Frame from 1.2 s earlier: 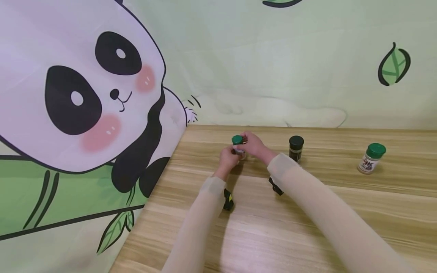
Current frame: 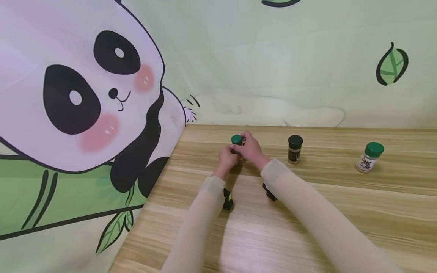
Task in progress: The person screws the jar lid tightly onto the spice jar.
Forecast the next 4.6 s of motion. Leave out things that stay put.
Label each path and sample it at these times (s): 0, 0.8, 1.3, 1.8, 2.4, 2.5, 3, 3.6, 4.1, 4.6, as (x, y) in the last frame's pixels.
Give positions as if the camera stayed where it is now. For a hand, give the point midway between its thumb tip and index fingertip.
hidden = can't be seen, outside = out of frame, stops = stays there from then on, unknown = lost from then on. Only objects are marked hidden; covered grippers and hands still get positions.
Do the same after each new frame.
right hand: (232, 141) (233, 140) (233, 141) (232, 141) (232, 141) (232, 141) (233, 141) (235, 138) (244, 143) (259, 152)

